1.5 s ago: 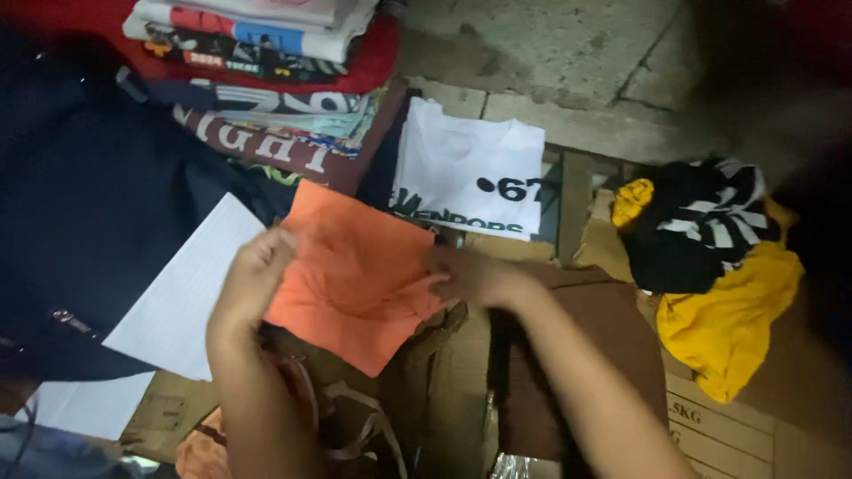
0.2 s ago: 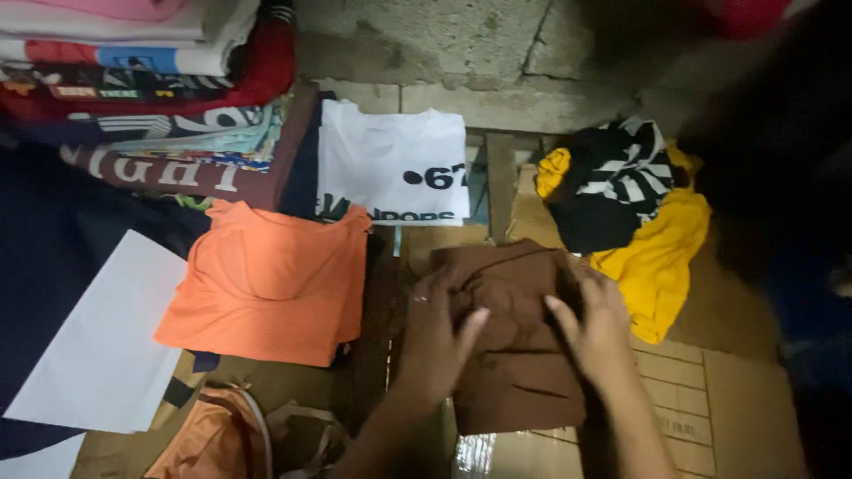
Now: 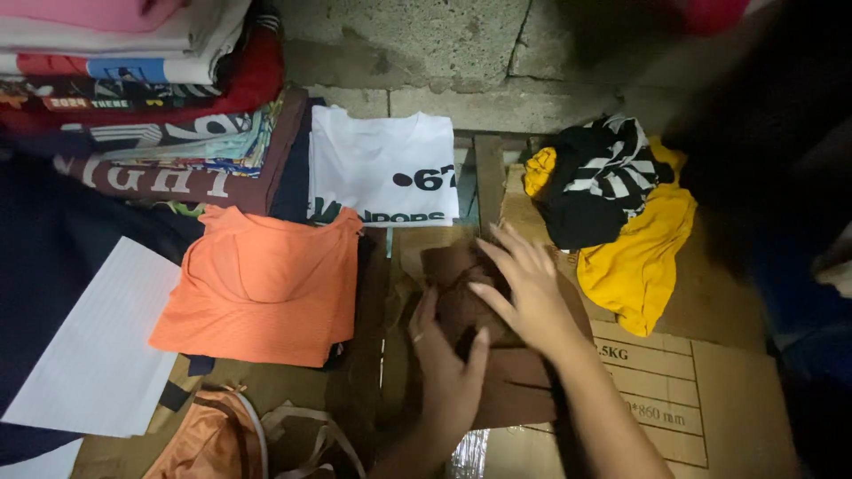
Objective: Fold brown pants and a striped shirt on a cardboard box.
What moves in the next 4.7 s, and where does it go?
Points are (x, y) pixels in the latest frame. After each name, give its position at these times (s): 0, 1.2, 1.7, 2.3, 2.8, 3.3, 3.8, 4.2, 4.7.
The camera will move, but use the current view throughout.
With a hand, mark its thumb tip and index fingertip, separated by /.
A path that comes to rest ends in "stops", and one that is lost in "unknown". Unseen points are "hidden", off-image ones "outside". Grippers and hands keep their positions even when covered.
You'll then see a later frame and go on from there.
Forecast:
brown pants: (493, 333) (498, 289) (488, 291) (507, 131) (520, 127) (526, 162) stops
black and white striped shirt: (599, 180) (599, 180) (599, 180) (599, 180) (599, 180) (599, 180) (622, 170) (596, 382) (548, 388)
left hand: (482, 333)/(428, 295) (504, 281)/(488, 234) (443, 270)/(413, 247) (462, 125)/(437, 108) (524, 175)/(514, 129) (574, 294)/(565, 245) (582, 324)/(575, 289) (545, 277)/(571, 291) (477, 277)/(469, 273)
right hand: (475, 289)/(483, 241) (532, 261)/(559, 252) (520, 273)/(551, 251) (550, 125)/(576, 114) (551, 145)/(581, 114) (608, 214)/(650, 211) (675, 167)/(682, 160) (603, 395)/(575, 357) (672, 344)/(684, 345)

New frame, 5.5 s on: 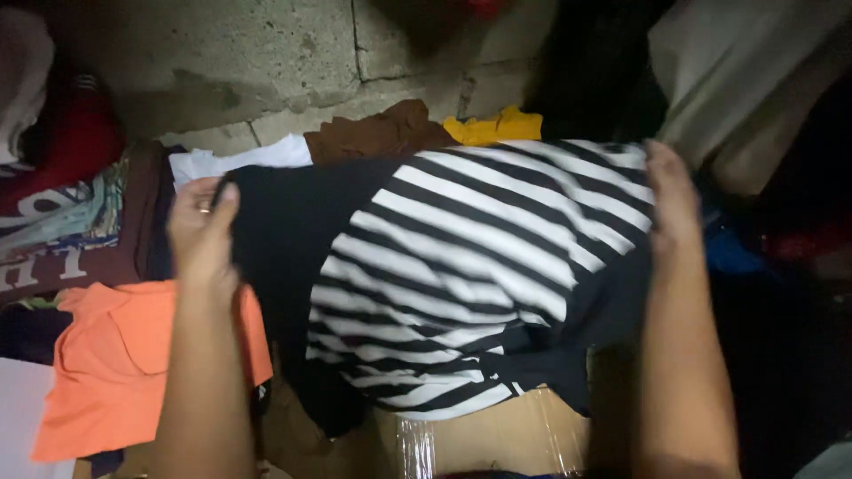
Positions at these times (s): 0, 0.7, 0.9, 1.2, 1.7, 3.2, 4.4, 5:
black and white striped shirt: (459, 273) (441, 277) (428, 246) (467, 274) (495, 286) (293, 93) (412, 298) (438, 325)
left hand: (234, 197)/(221, 185) (252, 187)/(248, 181) (235, 170)/(229, 168) (460, 357)/(458, 345) (432, 255)/(435, 234) (33, 269)/(40, 250) (256, 377)/(240, 385) (292, 264)/(273, 272)
right hand: (658, 162)/(652, 154) (628, 192)/(638, 194) (609, 167)/(621, 163) (492, 263)/(496, 230) (507, 332)/(523, 306) (727, 202)/(709, 181) (596, 274)/(624, 276) (553, 241)/(573, 228)

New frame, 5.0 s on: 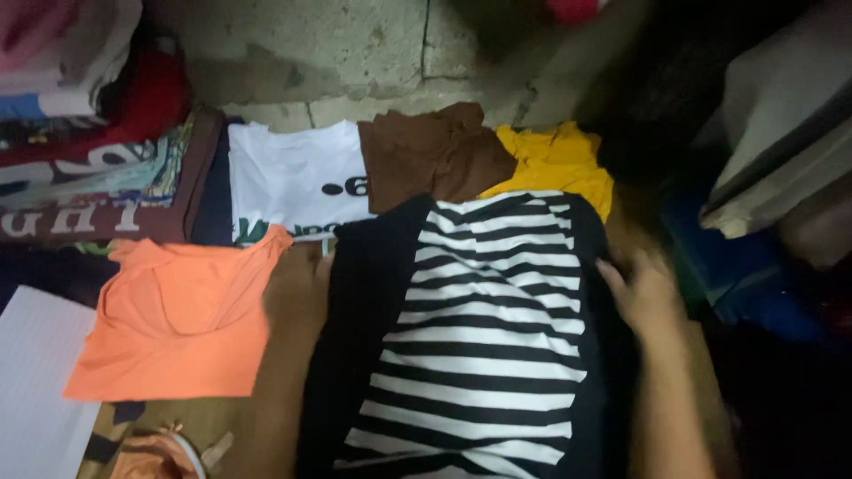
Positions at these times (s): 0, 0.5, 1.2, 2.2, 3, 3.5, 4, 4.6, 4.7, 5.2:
black and white striped shirt: (479, 339) (486, 312) (482, 300) (462, 284) (459, 280) (457, 291) (455, 316) (459, 316) (454, 314) (449, 315)
left hand: (332, 254)/(312, 259) (397, 319)/(396, 302) (274, 233)/(269, 238) (309, 181)/(283, 185) (295, 161)/(275, 168) (302, 250)/(283, 244) (377, 340)/(362, 308) (304, 397)/(257, 409) (302, 400)/(257, 415) (238, 413)/(212, 428)
right hand: (602, 267)/(625, 255) (568, 214)/(587, 204) (629, 196)/(637, 193) (559, 195)/(581, 186) (582, 174)/(604, 172) (559, 263)/(580, 245) (622, 283)/(637, 275) (615, 298)/(635, 295) (609, 295)/(626, 290) (606, 305)/(623, 294)

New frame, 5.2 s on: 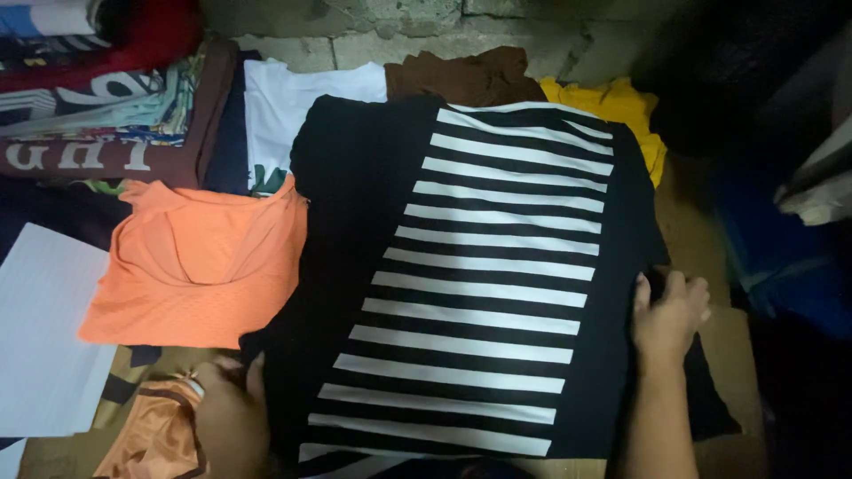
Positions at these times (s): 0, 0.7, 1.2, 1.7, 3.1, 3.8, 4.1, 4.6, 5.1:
black and white striped shirt: (479, 282) (502, 275) (502, 275) (503, 277) (493, 267) (491, 270) (486, 265) (490, 242) (473, 228)
left hand: (257, 358)/(232, 369) (439, 335)/(430, 282) (421, 436)/(432, 409) (389, 445)/(403, 421) (460, 412)/(445, 393) (436, 437)/(442, 420) (392, 417)/(399, 402) (359, 279)/(371, 258) (325, 296)/(301, 270)
right hand: (643, 284)/(663, 274) (520, 319)/(536, 277) (611, 346)/(617, 340) (458, 373)/(455, 343) (468, 371)/(468, 372) (530, 401)/(507, 381) (672, 414)/(662, 382) (686, 246)/(705, 231) (648, 244)/(665, 243)

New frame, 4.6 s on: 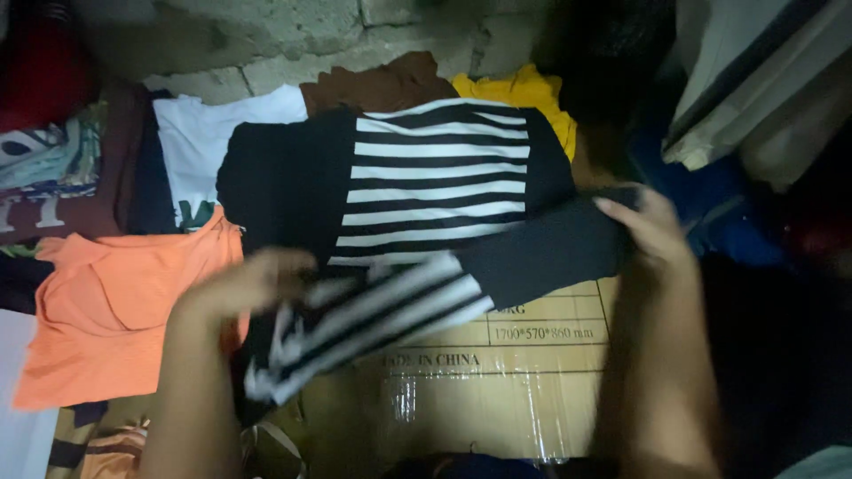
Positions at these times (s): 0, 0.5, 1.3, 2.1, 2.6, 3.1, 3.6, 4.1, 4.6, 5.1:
black and white striped shirt: (426, 237) (406, 226) (405, 223) (413, 237) (422, 266) (419, 259) (431, 259) (433, 265) (426, 261) (426, 257)
left hand: (305, 295)/(316, 273) (272, 318)/(244, 297) (237, 307)/(223, 311) (270, 330)/(229, 326) (265, 376)/(229, 369) (248, 381)/(222, 387) (245, 393)/(222, 398) (346, 338)/(322, 299) (390, 306)/(387, 280) (399, 308)/(379, 306)
right hand: (599, 208)/(614, 192) (569, 212)/(584, 209) (596, 209)/(609, 211) (599, 259)/(622, 254) (622, 309)/(649, 304) (623, 296)/(653, 293) (583, 272)/(606, 267) (467, 262)/(474, 239) (447, 309)/(456, 306) (460, 326)/(460, 311)

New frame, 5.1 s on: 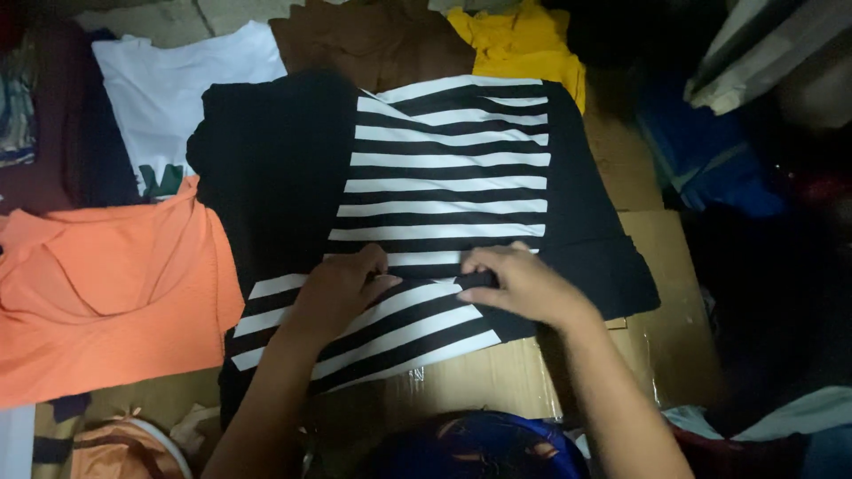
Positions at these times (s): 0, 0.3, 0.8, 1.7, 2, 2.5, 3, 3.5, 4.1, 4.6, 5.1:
left hand: (399, 283)/(377, 280) (398, 280)/(384, 279) (390, 276)/(377, 272) (481, 308)/(479, 258) (482, 304)/(480, 258) (232, 351)/(208, 372) (310, 400)/(298, 390) (259, 356)/(242, 359) (220, 366)/(186, 372) (299, 389)/(257, 372) (269, 388)/(235, 352)
right hand: (464, 301)/(464, 284) (539, 301)/(538, 274) (627, 262)/(633, 246) (609, 187)/(623, 185) (546, 193)/(566, 177) (355, 257)/(352, 243) (292, 309)/(268, 278) (296, 319)/(290, 300) (290, 316)/(285, 296) (282, 313)/(267, 280) (269, 288)/(263, 263)

